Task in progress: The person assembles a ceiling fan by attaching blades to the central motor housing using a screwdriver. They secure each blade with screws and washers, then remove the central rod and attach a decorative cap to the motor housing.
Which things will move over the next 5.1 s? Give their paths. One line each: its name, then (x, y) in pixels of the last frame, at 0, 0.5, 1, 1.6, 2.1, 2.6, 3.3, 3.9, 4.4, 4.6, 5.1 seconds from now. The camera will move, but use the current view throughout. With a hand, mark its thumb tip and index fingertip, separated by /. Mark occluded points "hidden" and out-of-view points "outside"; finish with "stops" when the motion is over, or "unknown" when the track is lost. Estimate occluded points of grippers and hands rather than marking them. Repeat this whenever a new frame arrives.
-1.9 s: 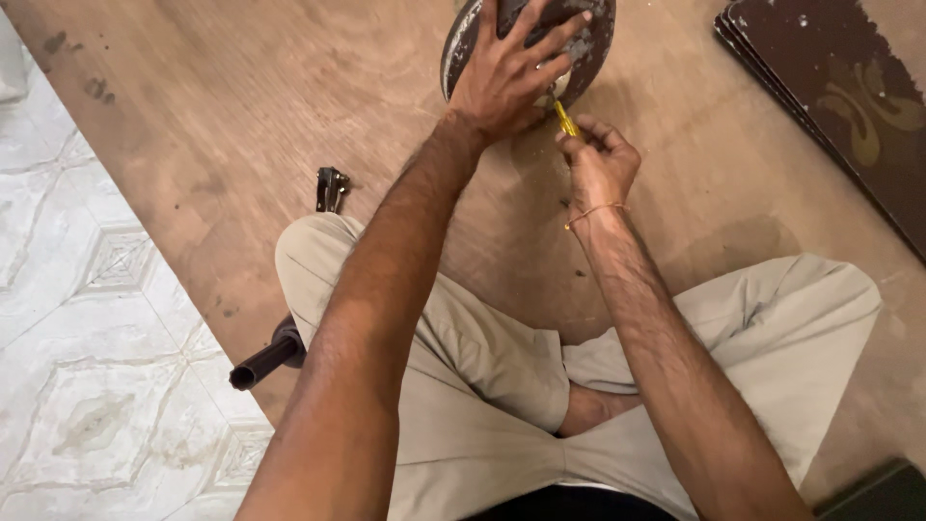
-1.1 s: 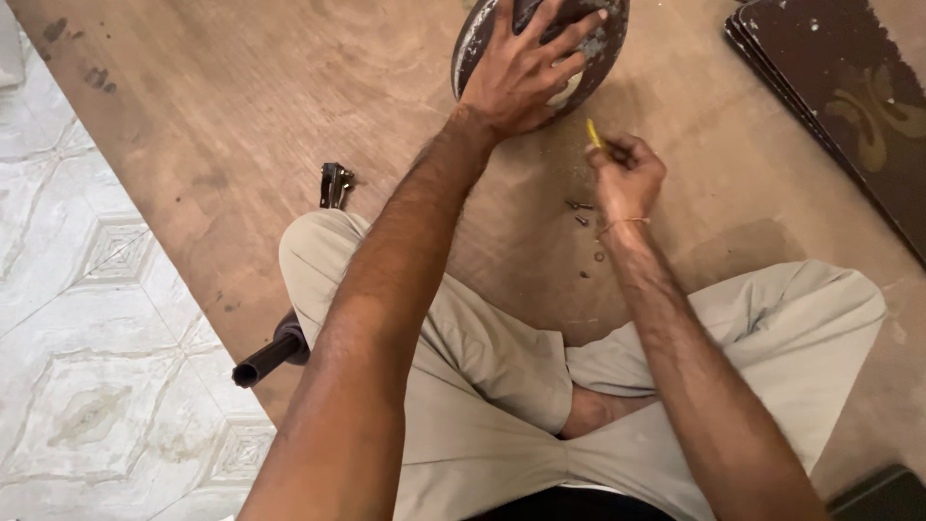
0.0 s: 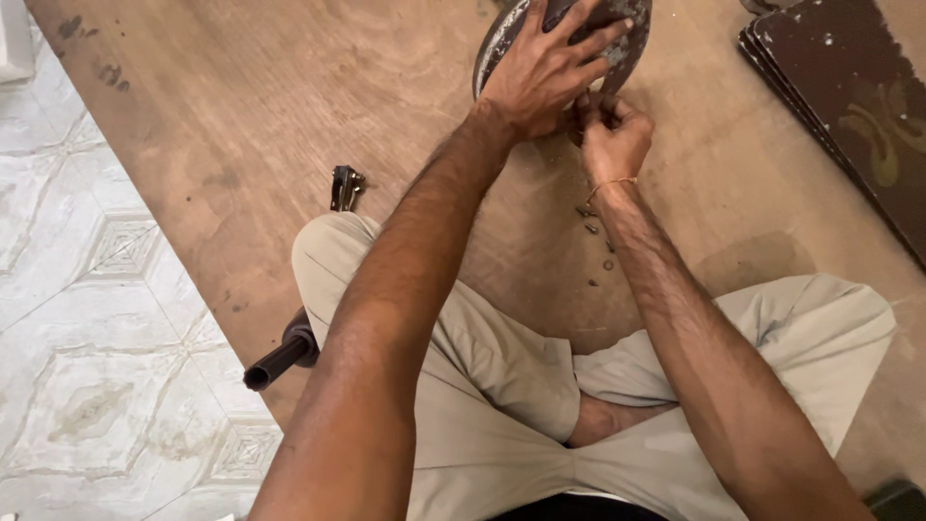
round gold decorative cap: (580, 95) (580, 95) (580, 95) (580, 95) (580, 95) (576, 94) (575, 98) (579, 90) (565, 107) (584, 113) (591, 153)
left hand: (574, 101)/(604, 59) (558, 122)/(598, 69) (566, 130)/(597, 66) (563, 126)/(594, 66) (565, 126)/(592, 68) (549, 113)/(614, 36) (554, 127)/(602, 57) (548, 109)/(605, 42) (556, 120)/(606, 43) (550, 114)/(607, 44) (550, 123)/(601, 42)
right hand: (586, 96)/(579, 102) (582, 105)/(590, 97) (586, 105)/(586, 97) (545, 205)/(542, 190) (544, 216)/(538, 207) (583, 106)/(612, 82) (567, 115)/(606, 69) (562, 103)/(611, 66) (577, 128)/(584, 88) (575, 136)/(604, 88) (582, 165)/(612, 144)

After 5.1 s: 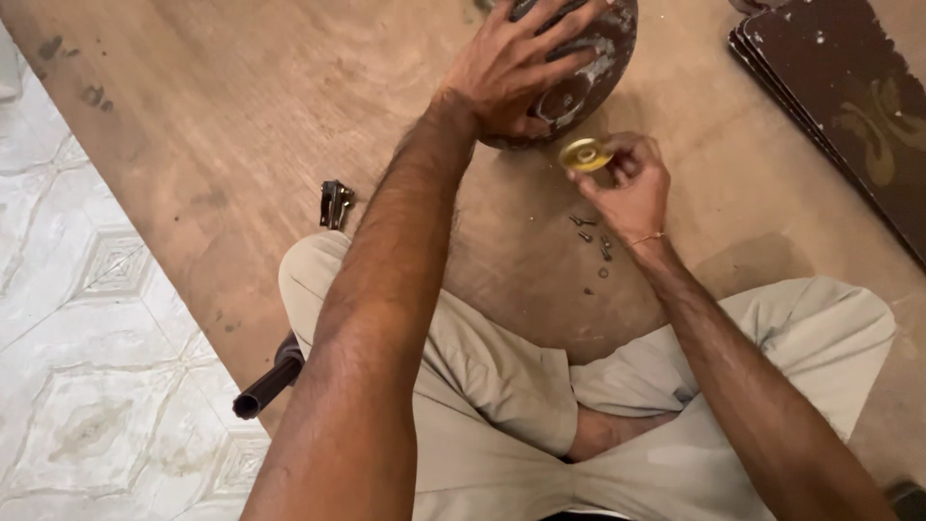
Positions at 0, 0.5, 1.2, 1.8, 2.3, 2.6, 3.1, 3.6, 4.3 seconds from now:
round brown fan motor housing with rod: (558, 64) (555, 61) (553, 59) (526, 105) (536, 162) (539, 181) (548, 195) (529, 113) (501, 117)
round gold decorative cap: (584, 155) (579, 179) (574, 173) stops
left hand: (543, 125)/(591, 43) (547, 90)/(577, 11) outside (471, 51)/(473, 66) (533, 105)/(518, 104) (519, 66)/(530, 96) (550, 89)/(541, 136) outside/(511, 49) (500, 31)/(491, 52)
right hand: (577, 167)/(607, 144) (571, 204)/(589, 186) (570, 87)/outside (575, 138)/(578, 39) (591, 188)/(581, 130) (598, 222)/(586, 156) (602, 225)/(568, 172) (585, 150)/(549, 96) (573, 139)/(537, 89)

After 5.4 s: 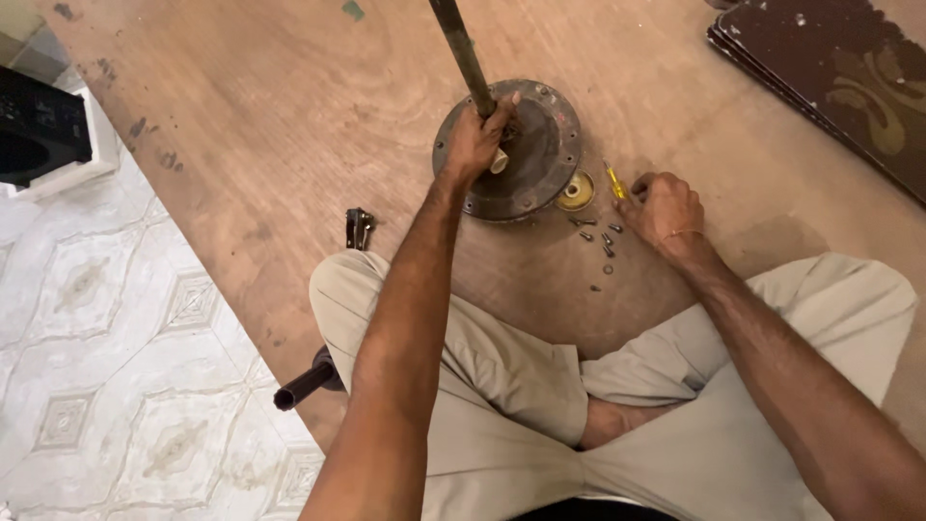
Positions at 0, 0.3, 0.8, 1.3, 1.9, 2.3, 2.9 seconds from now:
yellow screwdriver: (616, 185) (619, 187) (620, 183) (635, 180) (530, 173) (525, 164) (522, 160)
right hand: (618, 203)/(637, 191) (620, 203)/(634, 194) (620, 203)/(638, 191) (631, 182)/(639, 182) (533, 182)/(528, 153) (534, 177)/(529, 149) (528, 173)/(529, 153)

